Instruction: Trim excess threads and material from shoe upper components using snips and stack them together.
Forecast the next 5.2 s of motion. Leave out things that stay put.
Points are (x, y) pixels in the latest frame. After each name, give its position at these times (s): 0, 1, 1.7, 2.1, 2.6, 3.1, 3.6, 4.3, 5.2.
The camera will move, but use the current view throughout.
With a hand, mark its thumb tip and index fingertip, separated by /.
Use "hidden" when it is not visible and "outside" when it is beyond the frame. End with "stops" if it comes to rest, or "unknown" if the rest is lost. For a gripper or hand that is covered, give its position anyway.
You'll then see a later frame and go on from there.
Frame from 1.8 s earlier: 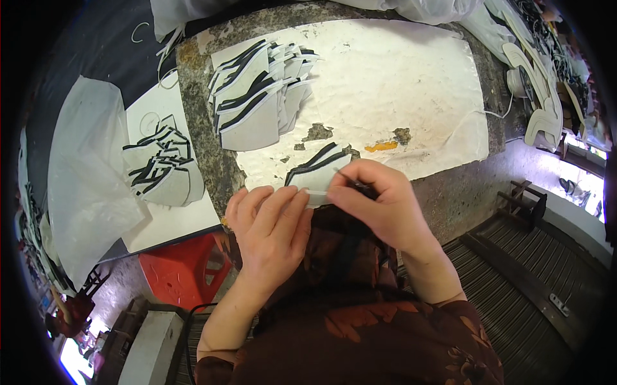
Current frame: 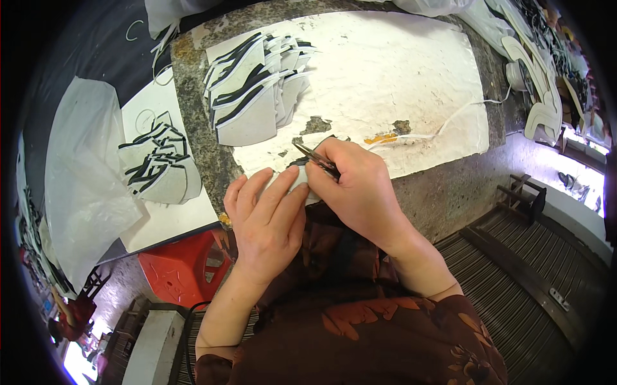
black thread snips: (320, 161) (342, 154) (352, 143) (358, 138) (363, 134) (351, 148) (371, 146) (394, 181) (338, 170)
grey shoe upper piece with black edge: (301, 185) (319, 181) (330, 178) (336, 175) (342, 174) (331, 177) (329, 177) (302, 216) (314, 219)
thin white tape strip: (443, 127) (453, 121) (451, 119) (454, 120) (455, 120) (442, 116) (453, 112) (454, 121) (460, 117)
left hand: (295, 204)/(301, 186) (295, 200)/(305, 171) (301, 204)/(318, 168) (303, 203)/(328, 163) (305, 201)/(335, 158) (310, 196)/(327, 156) (322, 197)/(316, 161) (314, 185)/(316, 186) (318, 189)/(323, 169)
right hand: (313, 165)/(324, 165) (337, 159)/(345, 159) (346, 150)/(352, 146) (350, 143)/(356, 141) (358, 140)/(366, 140) (349, 148)/(357, 143) (359, 161)/(361, 151) (368, 189)/(351, 178) (352, 174)/(336, 175)

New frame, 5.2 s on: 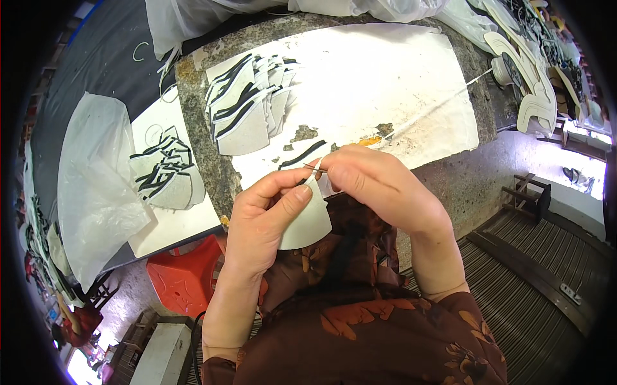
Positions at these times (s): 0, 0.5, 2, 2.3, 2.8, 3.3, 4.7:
black thread snips: (321, 170) (328, 159) (347, 148) (333, 226) (327, 244) (321, 248) (303, 164)
grey shoe upper piece with black edge: (305, 218) (308, 218) (254, 127) stops
grey shoe upper piece with black edge: (308, 158) (308, 158) (308, 158) (308, 158) (308, 158) (308, 158) (287, 186)
thin white tape strip: (431, 111) (431, 111) (430, 99) (419, 125) (414, 144) (414, 144) (409, 118)
left hand: (306, 189)/(311, 172) (306, 188)/(311, 172) (215, 128)/(207, 122) (293, 192)/(302, 174) (309, 212)/(311, 215) (299, 224)/(309, 229) (292, 212)/(291, 187)
right hand: (332, 171)/(321, 175) (335, 150)/(319, 174) (330, 160)/(315, 164) (323, 233)/(311, 234) (330, 243)/(312, 240) (328, 251)/(310, 242) (298, 168)/(305, 165)

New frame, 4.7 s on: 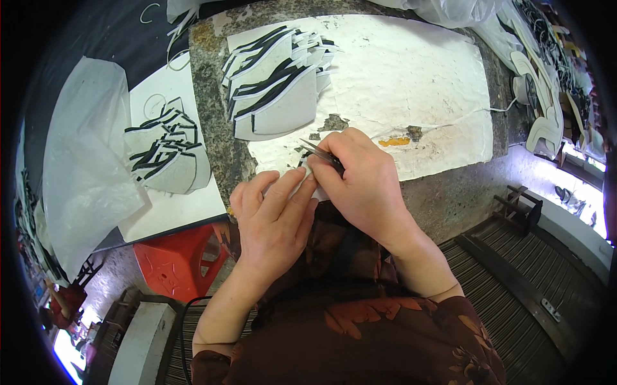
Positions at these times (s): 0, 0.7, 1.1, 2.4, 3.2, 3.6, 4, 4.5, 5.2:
black thread snips: (325, 156) (326, 155) (324, 153) (346, 151) (355, 149) (358, 149) (359, 150) (361, 147) (363, 142)
grey shoe upper piece with black edge: (310, 180) (310, 176) (312, 176) (330, 174) (336, 168) (337, 166) (339, 166) (337, 167) (345, 164)
thin white tape strip: (443, 126) (446, 128) (448, 128) (446, 114) stops
left hand: (305, 206)/(310, 180) (307, 201)/(309, 176) (307, 199)/(309, 175) (309, 193)/(312, 163) (312, 190)/(316, 160) (311, 190)/(314, 159) (311, 190)/(312, 159) (311, 190)/(314, 160) (317, 190)/(325, 159)
right hand: (319, 160)/(328, 157) (320, 158)/(327, 156) (320, 157)/(328, 155) (336, 150)/(344, 150) (344, 149)/(351, 146) stops

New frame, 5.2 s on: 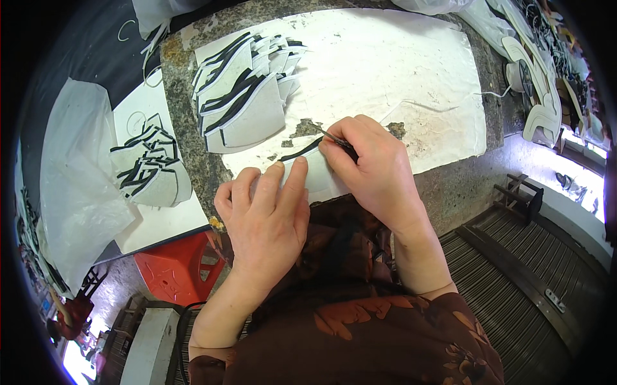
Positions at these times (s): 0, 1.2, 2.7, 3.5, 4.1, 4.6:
black thread snips: (340, 143) (355, 123) (363, 153) (389, 183) (400, 189) (349, 197)
grey shoe upper piece with black edge: (314, 171) (322, 168) (310, 195) (329, 230) (313, 237) (301, 241)
thin white tape strip: (432, 108) (440, 105) (442, 110) (468, 138) (468, 141) (450, 135)
left hand: (297, 196)/(301, 164) (301, 192)/(324, 146) (306, 220)/(312, 213) (312, 212)/(305, 206) (338, 219)/(337, 210) (315, 221)/(324, 198)
right hand: (330, 144)/(336, 141) (343, 130)/(356, 128) (337, 163)/(348, 158) (350, 211)/(373, 192) (384, 199)/(368, 187) (365, 200)/(352, 188)

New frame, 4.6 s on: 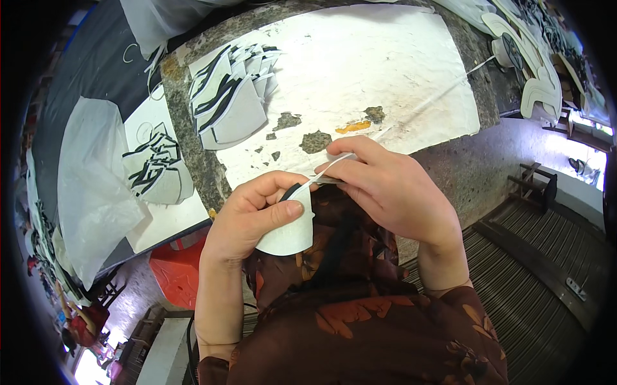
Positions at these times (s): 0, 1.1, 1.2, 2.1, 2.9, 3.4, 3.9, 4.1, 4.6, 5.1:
black thread snips: (330, 180) (314, 172) (316, 165) (288, 138) (364, 70) stops
grey shoe upper piece with black edge: (288, 226) (299, 222) (297, 221) (246, 120) hidden hidden hidden hidden hidden hidden
stack of grey and black shoe upper pieces: (231, 92) (231, 92) (231, 92) (231, 92) (238, 97) (243, 101) (240, 109) (236, 116) (245, 129) (253, 150)
thin white tape strip: (424, 109) (411, 104) (418, 101) (396, 57) (265, 47) stops
left hand: (299, 205)/(309, 185) (307, 197)/(312, 171) (303, 198)/(307, 168) (245, 139)/(234, 113) (250, 162)/(202, 116) (254, 154)/(211, 105) (255, 149)/(195, 100) (254, 151)/(179, 99) (253, 160)/(203, 113) (260, 173)/(228, 110)
right hand: (347, 183)/(333, 173) (322, 164)/(322, 188) (325, 159)/(319, 181) (299, 140)/(286, 129) (363, 25)/(353, 11) (211, 52)/(235, 45) (196, 96)/(237, 81) (222, 126)/(223, 90) (263, 136)/(227, 97) (266, 145)/(248, 120)

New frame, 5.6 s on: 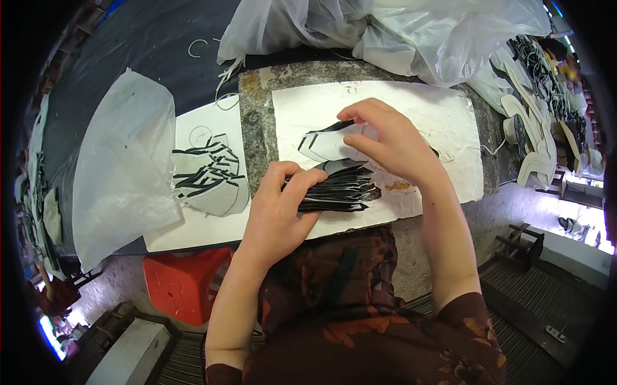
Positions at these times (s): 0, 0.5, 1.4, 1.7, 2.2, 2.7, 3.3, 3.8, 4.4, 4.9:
black thread snips: (434, 152) (434, 152) (434, 152) (434, 152) (434, 152) (434, 152) (434, 152) (434, 152) (434, 152) (420, 143)
stack of grey and black shoe upper pieces: (331, 188) (339, 201) (342, 215) (341, 215) (341, 216) (340, 215) (339, 217) (339, 217) (340, 216) (325, 214)
small bunch of grey shoe upper pieces: (333, 142) (331, 154) (334, 159) (333, 160) (335, 160) (329, 162) (326, 170) (332, 179) (339, 182) (314, 181)
left hand: (310, 208)/(321, 174) (317, 221)/(326, 190) (315, 237)/(331, 211) (315, 238)/(331, 210) (314, 237)/(329, 210) (314, 235)/(328, 207) (317, 232)/(328, 206) (318, 225)/(323, 199) (320, 230)/(326, 203) (316, 237)/(307, 204)
right hand: (351, 141)/(345, 119) (347, 150)/(344, 132) (353, 155)/(350, 140) (354, 163)/(352, 143) (353, 167)/(351, 142) (342, 156)/(339, 142) (338, 171)/(332, 153) (338, 189)/(334, 174) (341, 173)/(336, 163) (412, 146)/(418, 137)

